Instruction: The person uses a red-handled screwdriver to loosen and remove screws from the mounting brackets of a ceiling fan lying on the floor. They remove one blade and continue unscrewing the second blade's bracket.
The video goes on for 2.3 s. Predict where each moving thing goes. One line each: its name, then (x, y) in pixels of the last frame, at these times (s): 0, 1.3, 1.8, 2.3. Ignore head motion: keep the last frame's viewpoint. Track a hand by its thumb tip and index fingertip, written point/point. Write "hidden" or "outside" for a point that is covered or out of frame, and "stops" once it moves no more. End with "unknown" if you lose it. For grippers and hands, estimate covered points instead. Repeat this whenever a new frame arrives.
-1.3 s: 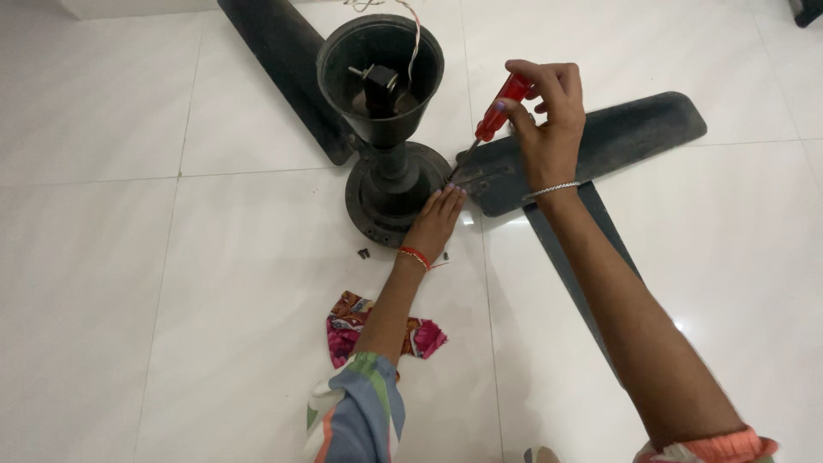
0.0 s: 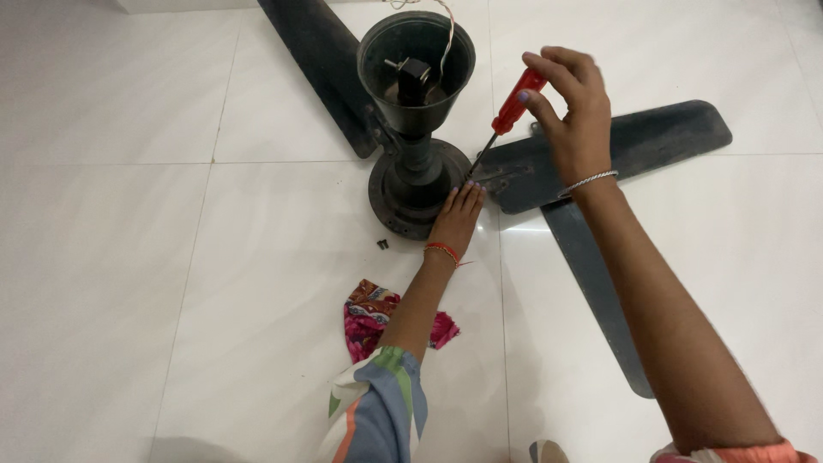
right hand: (521, 96)/(527, 58) (520, 105)/(506, 72) (526, 106)/(509, 72) (529, 100)/(527, 63)

